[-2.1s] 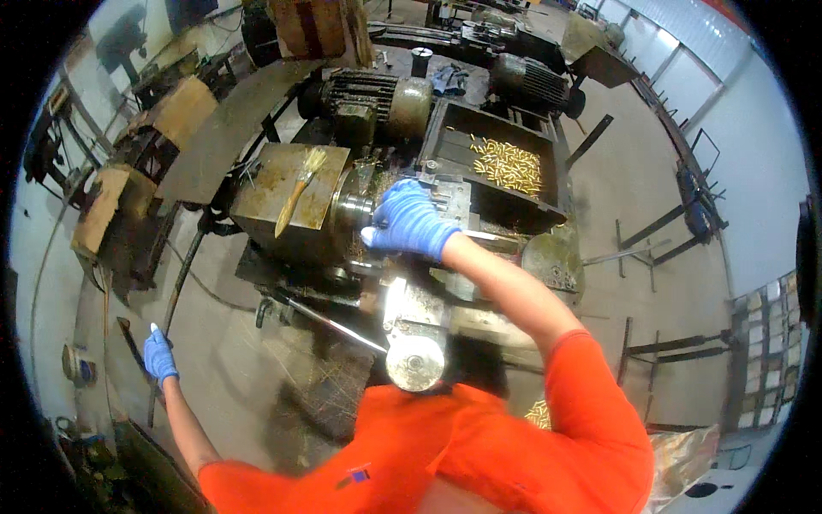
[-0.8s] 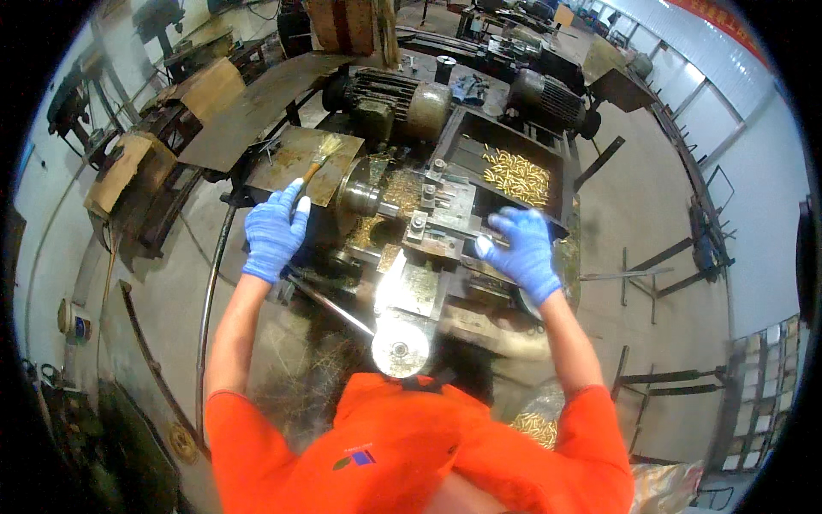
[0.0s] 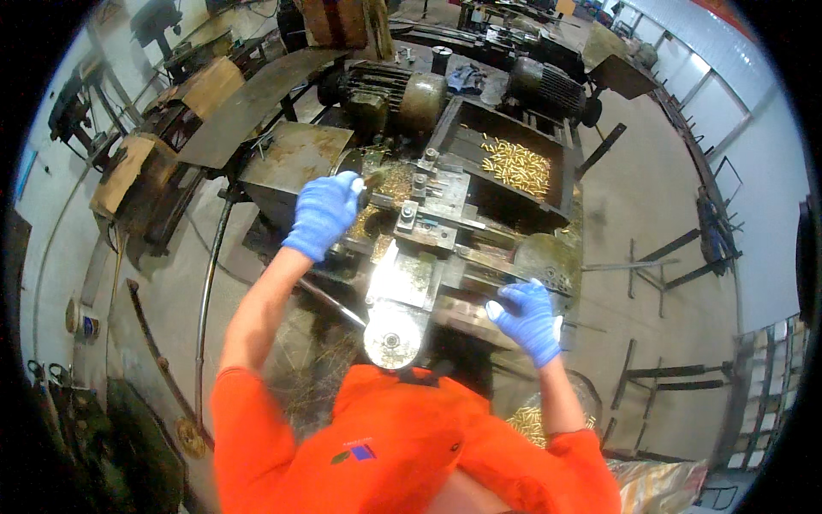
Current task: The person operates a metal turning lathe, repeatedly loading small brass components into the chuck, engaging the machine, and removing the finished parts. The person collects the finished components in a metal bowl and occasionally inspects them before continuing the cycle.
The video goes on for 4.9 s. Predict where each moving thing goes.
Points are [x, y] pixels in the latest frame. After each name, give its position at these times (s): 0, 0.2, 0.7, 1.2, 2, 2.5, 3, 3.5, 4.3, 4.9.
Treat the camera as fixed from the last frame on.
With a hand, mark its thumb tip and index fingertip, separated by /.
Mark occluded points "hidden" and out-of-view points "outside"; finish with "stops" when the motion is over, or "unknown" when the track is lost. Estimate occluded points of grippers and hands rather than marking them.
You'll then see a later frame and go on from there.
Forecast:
wooden-handled paintbrush: [366, 193] [391, 187] hidden hidden [294, 164] stops
long dark collet lever: [204, 296] [204, 296] [204, 296] [204, 296] [203, 272] [202, 259] [208, 263] [211, 296] stops
small brass component: hidden hidden hidden hidden hidden hidden hidden hidden [457, 297] [429, 298]
left hand: [358, 181]/[351, 185] [392, 184]/[382, 190] [387, 175]/[377, 182] [398, 155]/[386, 160] [286, 163]/[286, 145] [252, 168]/[245, 154] [249, 191]/[242, 176] [259, 225]/[255, 208] [446, 286]/[461, 291] [439, 280]/[426, 292]
right hand: [491, 309]/[503, 296] [500, 318]/[512, 305] [511, 330]/[521, 317] [517, 331]/[528, 321] [570, 361]/[578, 360] [559, 419]/[567, 424] [564, 410]/[573, 416] [577, 402]/[579, 406] [456, 331]/[461, 303] [427, 323]/[432, 308]

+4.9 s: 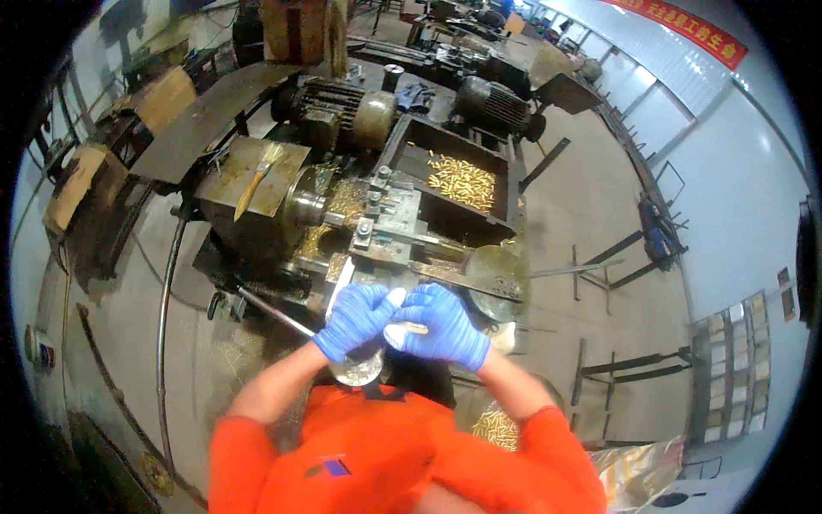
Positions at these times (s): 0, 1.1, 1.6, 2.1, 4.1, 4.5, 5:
long dark collet lever: [163, 321] [164, 320] [136, 307] [127, 285] [122, 316] stops
shiny cross-slide lever with black knob: [276, 312] [276, 312] [276, 312] hidden [281, 329] [270, 324] [267, 326]
thin steel carriage feed lever: [572, 269] [572, 269] [572, 269] hidden [557, 321] [554, 368] [552, 372]
steel lathe tool carriage: [389, 221] [389, 221] [389, 221] [389, 221] [369, 233] stops
small brass component: [392, 312] [327, 215] hidden hidden [328, 220] stops
left hand: [401, 294]/[387, 307] [169, 348]/[166, 367] [126, 337]/[125, 338] [132, 293]/[126, 285] [231, 265]/[232, 274] [221, 259]/[223, 265] [221, 258]/[224, 266]
right hand: [393, 336]/[395, 321] [328, 237]/[336, 222] [316, 238]/[344, 223] [309, 383]/[323, 356] [564, 328]/[573, 328] [569, 405]/[581, 412] [568, 414]/[579, 422]

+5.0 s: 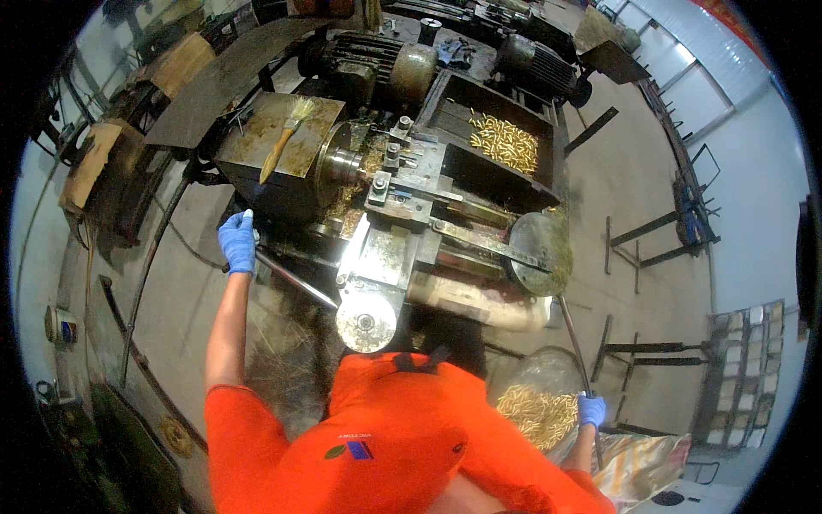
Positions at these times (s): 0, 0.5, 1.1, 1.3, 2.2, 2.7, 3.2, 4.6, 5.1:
shiny cross-slide lever with black knob: [295, 280] [294, 279] [293, 303] [287, 331] [282, 343] [286, 339] [297, 336] stops
thin steel carriage feed lever: [575, 347] [571, 340] [598, 280] [593, 300] [583, 333] [584, 330] [587, 326] [585, 334] [584, 337]
steel lathe tool carriage: [408, 182] [398, 182] [398, 195] [392, 212] [386, 213] [392, 205] [407, 200] [416, 200] [417, 199]
left hand: [250, 210]/[253, 218] [253, 215]/[254, 220] [242, 265]/[241, 277] [236, 303]/[238, 312] [229, 325]/[231, 330] [237, 319]/[236, 322] [275, 303]/[266, 302] stops
right hand: [584, 393]/[593, 403] [570, 368]/[581, 374] [606, 288]/[616, 285] [616, 316]/[623, 319] [606, 367]/[610, 374] [604, 366]/[611, 373] [602, 366]/[614, 373] [596, 380]/[606, 386] [593, 385]/[602, 392]

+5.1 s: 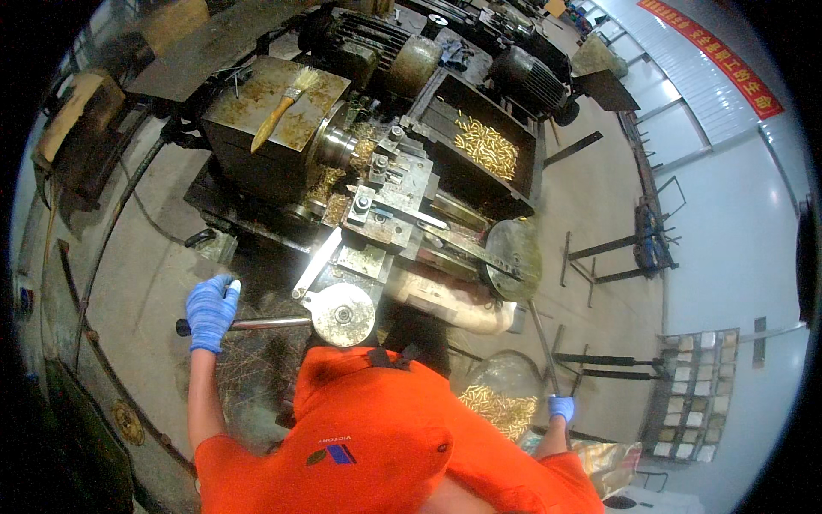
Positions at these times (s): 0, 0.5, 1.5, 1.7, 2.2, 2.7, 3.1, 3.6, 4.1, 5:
shiny cross-slide lever with black knob: [257, 324] [257, 325] [258, 324] [251, 324] [241, 334] [259, 387] [252, 383] [253, 371] stops
thin steel carriage feed lever: [545, 348] [542, 350] [540, 358] [532, 348] [549, 271] [554, 297] [545, 313] [537, 331] [543, 322] [549, 335]
steel lathe tool carriage: [392, 193] [391, 194] [393, 199] [385, 194] [378, 201] [361, 225] [352, 222] [360, 207] [356, 189] [361, 185]
left hand: [235, 283]/[229, 284] [233, 284]/[227, 282] [235, 284]/[228, 283] [226, 285]/[222, 281] [201, 314]/[201, 327] [225, 391]/[233, 405] [220, 389]/[228, 402] [222, 380]/[227, 397] [334, 350]/[326, 336] [179, 362]/[180, 365]
right hand: [551, 396]/[560, 403] [547, 400]/[557, 407] [535, 407]/[545, 415] [528, 363]/[542, 365] [562, 273]/[573, 270] [564, 290]/[567, 298] [557, 315]/[562, 326] [538, 338]/[547, 347] [541, 334]/[552, 341] [559, 377]/[566, 386]

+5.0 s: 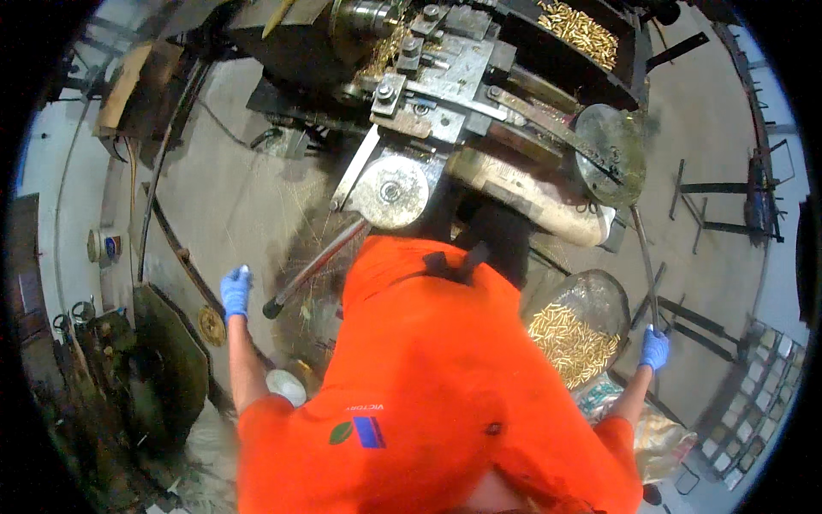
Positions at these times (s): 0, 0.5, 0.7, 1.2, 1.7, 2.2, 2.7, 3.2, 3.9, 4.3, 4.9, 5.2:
shiny cross-slide lever with black knob: [316, 265] [339, 248] [347, 241] [346, 244] [347, 242] [335, 251] [324, 264] [314, 148] [300, 142] [319, 144] [304, 133] [304, 133]
thin steel carriage feed lever: [647, 266] [645, 269] [642, 272] [640, 278] [632, 284] [633, 250] [664, 174] [649, 217] [630, 232] [675, 177] [694, 182] [694, 182]
steel lathe tool carriage: [441, 75] [437, 76] [438, 75] [437, 78] [438, 85] [434, 86] [451, 95] [454, 57] [444, 55] [464, 47] [455, 39] [455, 39]
small black switch handle: [263, 137] [263, 137] [263, 137] [263, 137] [263, 137] [263, 137] [263, 137] hidden hidden hidden [281, 139] [269, 143]
left hand: [244, 268]/[247, 271] [355, 254]/[342, 244] [360, 252]/[345, 247] [359, 254]/[357, 245] [364, 255]/[348, 252] [330, 258]/[329, 255] [262, 259]/[275, 273] [278, 88]/[283, 100] [265, 87]/[271, 99] [288, 91]/[296, 98] [285, 146]/[279, 149] [278, 150]/[272, 150]
right hand: [648, 320]/[653, 333] [645, 331]/[652, 340] [643, 331]/[650, 344] [635, 338]/[642, 350] [621, 348]/[627, 360] [621, 268]/[636, 268] [673, 185]/[681, 186] [653, 238]/[658, 246] [620, 247]/[635, 248] [652, 188]/[672, 174] [612, 257]/[624, 260] [610, 134]/[618, 131]

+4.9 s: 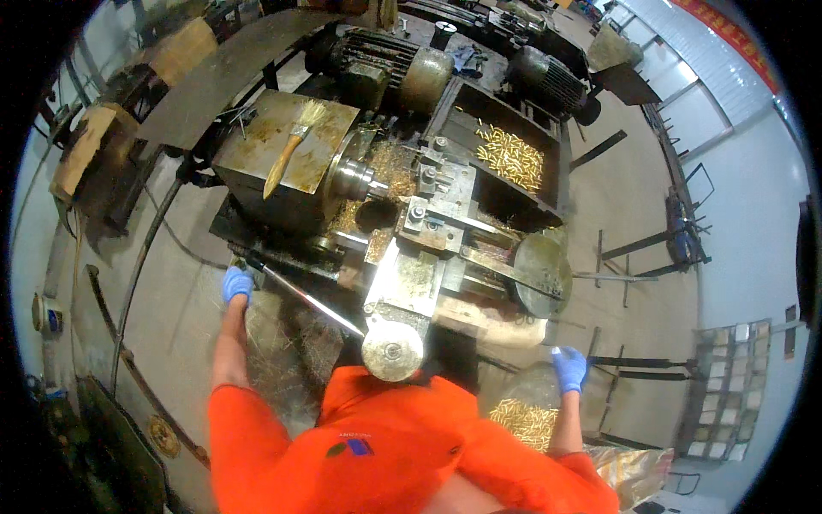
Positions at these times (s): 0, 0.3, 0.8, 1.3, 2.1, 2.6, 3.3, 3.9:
long dark collet lever: [136, 270] [136, 270] [136, 270] [138, 270] [136, 263] [178, 287] [189, 304] [189, 304]
small brass component: [374, 185] [374, 185] [374, 185] [374, 185] [374, 185] [376, 185] [428, 280] [420, 295]
left hand: [240, 272]/[233, 273] [234, 277]/[227, 275] [205, 300]/[203, 295] [147, 261]/[142, 251] [111, 287]/[122, 309] [168, 326]/[173, 343] [422, 282]/[419, 284] [419, 302]/[424, 286]
right hand: [552, 347]/[562, 345] [551, 265]/[555, 257] [399, 170]/[407, 134] [465, 190]/[473, 177] [390, 204]/[406, 190] [356, 209]/[384, 197] [416, 326]/[431, 312] [421, 347]/[427, 311]

